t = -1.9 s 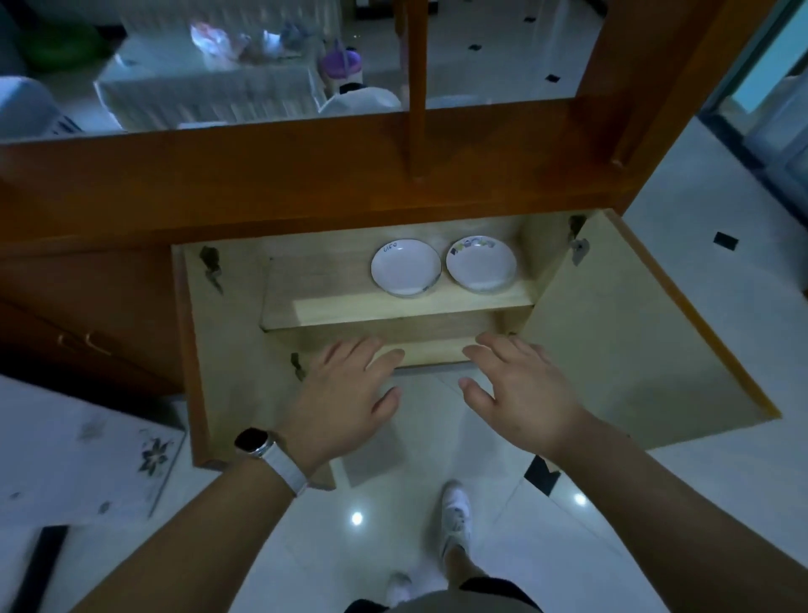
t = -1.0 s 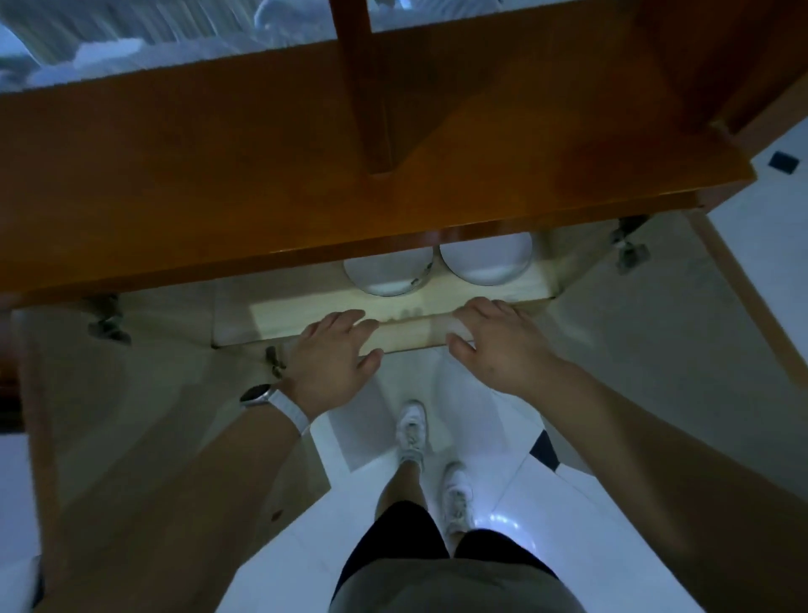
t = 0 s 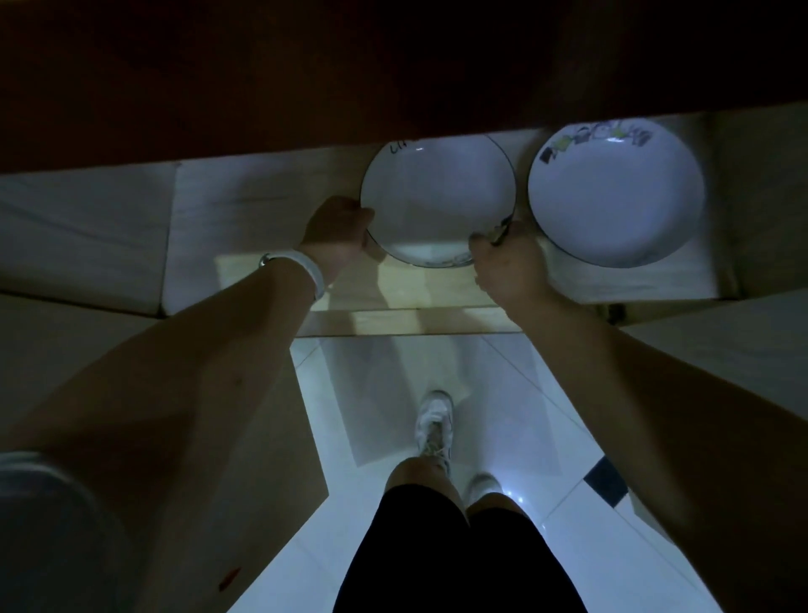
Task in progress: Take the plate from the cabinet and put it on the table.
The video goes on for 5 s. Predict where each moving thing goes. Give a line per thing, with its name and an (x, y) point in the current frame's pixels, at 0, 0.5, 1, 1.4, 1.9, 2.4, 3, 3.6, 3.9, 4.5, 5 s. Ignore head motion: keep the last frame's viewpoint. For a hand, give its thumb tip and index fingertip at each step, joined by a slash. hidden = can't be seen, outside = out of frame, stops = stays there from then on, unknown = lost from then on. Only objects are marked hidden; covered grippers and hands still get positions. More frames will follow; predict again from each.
white plate with cartoon rim: (438, 198) (436, 218) (480, 297) (677, 441) hidden hidden hidden hidden hidden hidden hidden
left hand: (373, 215)/(374, 240) (366, 220)/(379, 215) (381, 318)/(380, 312) (487, 459)/(509, 399) unknown
right hand: (470, 236)/(483, 239) (477, 249)/(486, 241) (551, 349)/(552, 333) (788, 508)/(775, 458) unknown

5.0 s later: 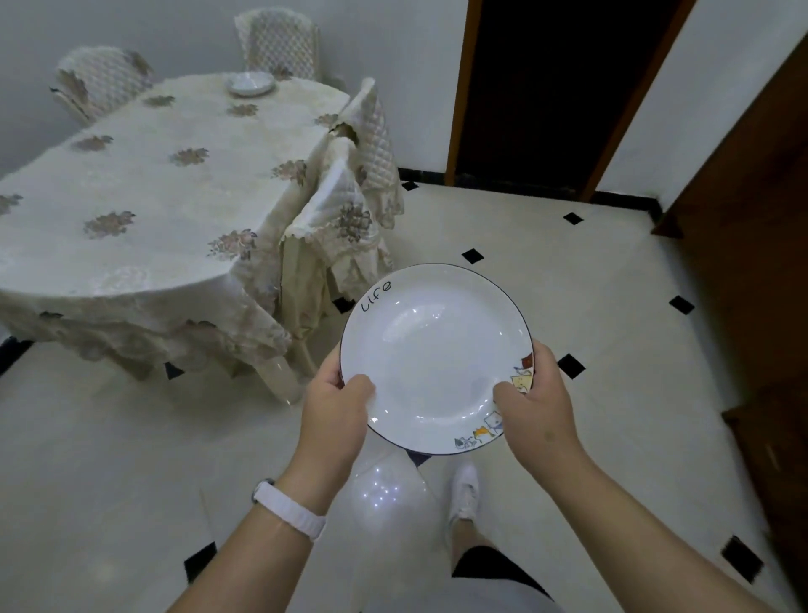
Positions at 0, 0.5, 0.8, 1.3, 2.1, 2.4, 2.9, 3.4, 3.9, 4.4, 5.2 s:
white plate with cartoon rim: (437, 359) (489, 220) (507, 173) (458, 122) (428, 63) (444, 42) (414, 27) (350, 42) (312, 56) (298, 95) (293, 116)
left hand: (368, 389)/(388, 347) (446, 236)/(457, 203) (470, 186)/(478, 158) (427, 134)/(434, 111) (398, 75)/(397, 46) (420, 53)/(417, 26) (397, 36)/(392, 7) (339, 48)/(324, 34) (306, 62)/(287, 50) (300, 104)/(280, 98) (296, 121)/(277, 121)
right hand: (504, 389)/(499, 351) (535, 241)/(532, 212) (548, 192)/(545, 167) (492, 137)/(490, 115) (455, 73)/(453, 58) (469, 49)/(466, 35) (437, 35)/(431, 20) (373, 44)/(365, 34) (334, 54)/(324, 48) (316, 85)/(303, 83) (307, 105)/(298, 107)

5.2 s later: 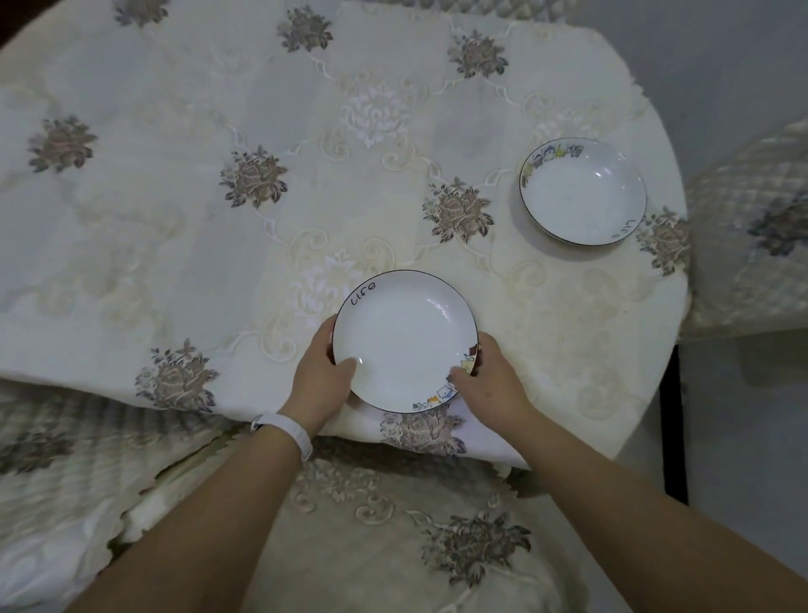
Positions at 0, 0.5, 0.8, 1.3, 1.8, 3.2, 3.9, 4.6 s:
left hand: (352, 360)/(345, 315) (324, 378)/(308, 339) (270, 416)/(252, 369) outside outside outside unknown
right hand: (455, 370)/(463, 341) (481, 348)/(489, 323) (422, 381)/(420, 332) outside/(108, 538) outside outside unknown

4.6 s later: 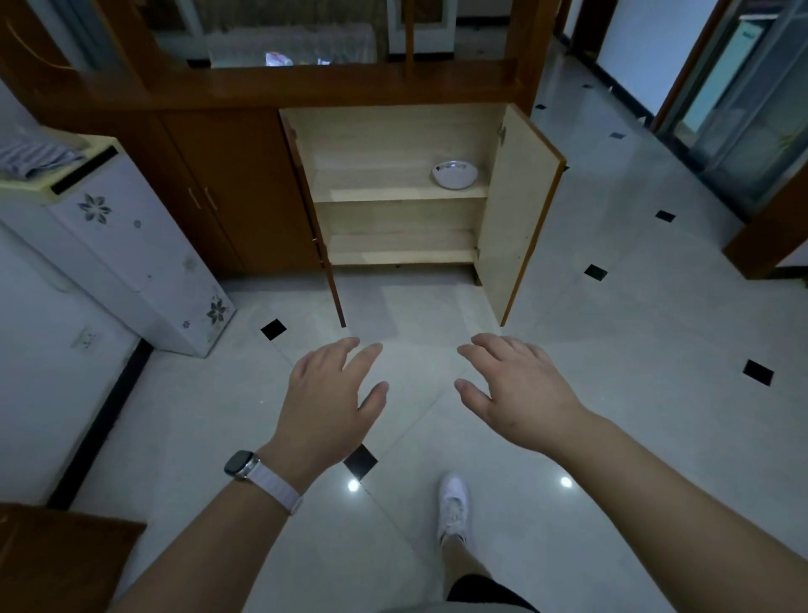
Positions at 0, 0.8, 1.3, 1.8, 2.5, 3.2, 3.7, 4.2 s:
left hand: (380, 383)/(372, 348) (422, 192)/(413, 181) (394, 140)/(393, 135) (379, 118)/(380, 119) (417, 120)/(418, 118) (439, 159)/(437, 161) unknown
right hand: (459, 380)/(461, 347) (465, 179)/(468, 167) (429, 131)/(438, 135) (414, 110)/(426, 115) (449, 118)/(456, 126) (466, 157)/(473, 159) (471, 179)/(477, 186) (467, 181)/(470, 183)

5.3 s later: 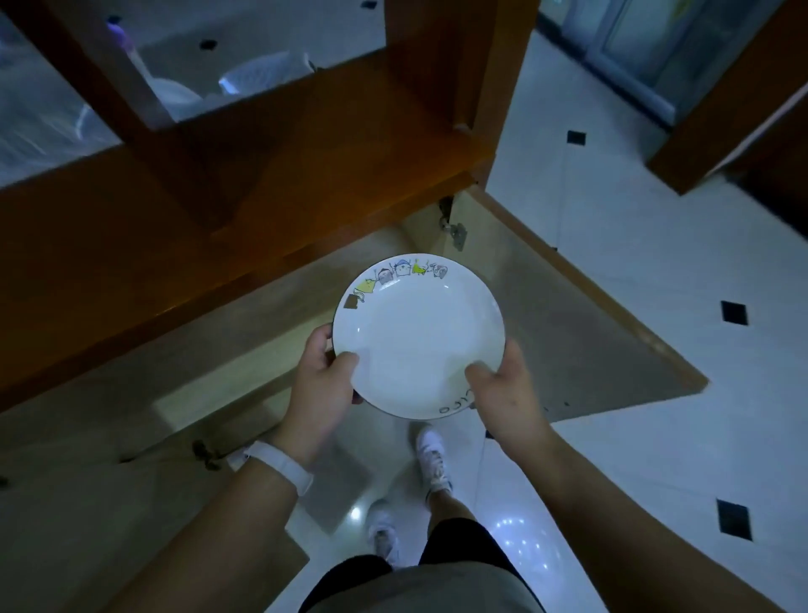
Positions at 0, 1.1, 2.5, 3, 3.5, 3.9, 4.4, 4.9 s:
white plate with cartoon rim: (418, 336) outside hidden hidden hidden hidden hidden hidden
left hand: (355, 353)/(353, 327) outside unknown
right hand: (473, 370)/(469, 338) outside unknown

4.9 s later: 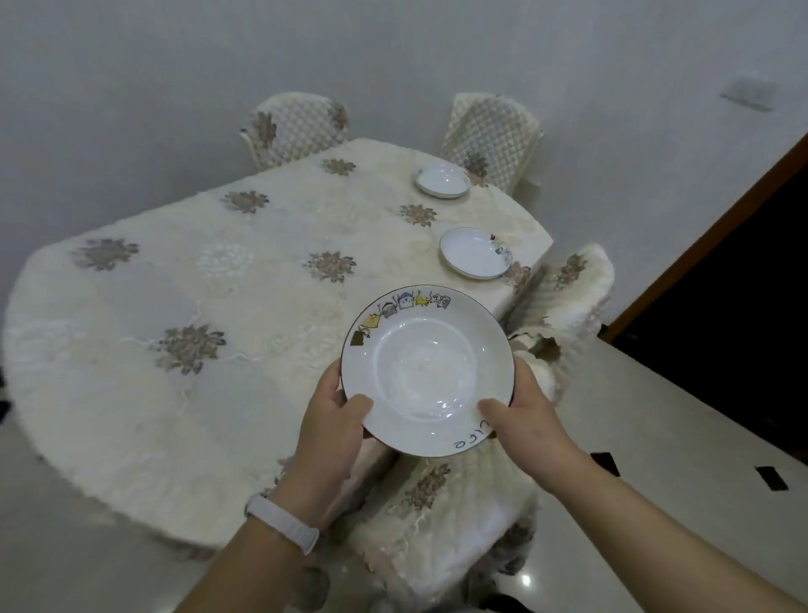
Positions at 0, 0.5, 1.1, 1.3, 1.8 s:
white plate with cartoon rim: (428, 370) (386, 345) (357, 349) stops
left hand: (366, 401)/(368, 353) (349, 389)/(333, 354) (346, 383)/(323, 380) (342, 385)/(322, 387) (321, 382)/(291, 380)
right hand: (488, 406)/(485, 357) (434, 352)/(422, 318) (395, 342)/(383, 318) (390, 343)/(378, 321) (390, 329)/(379, 315)

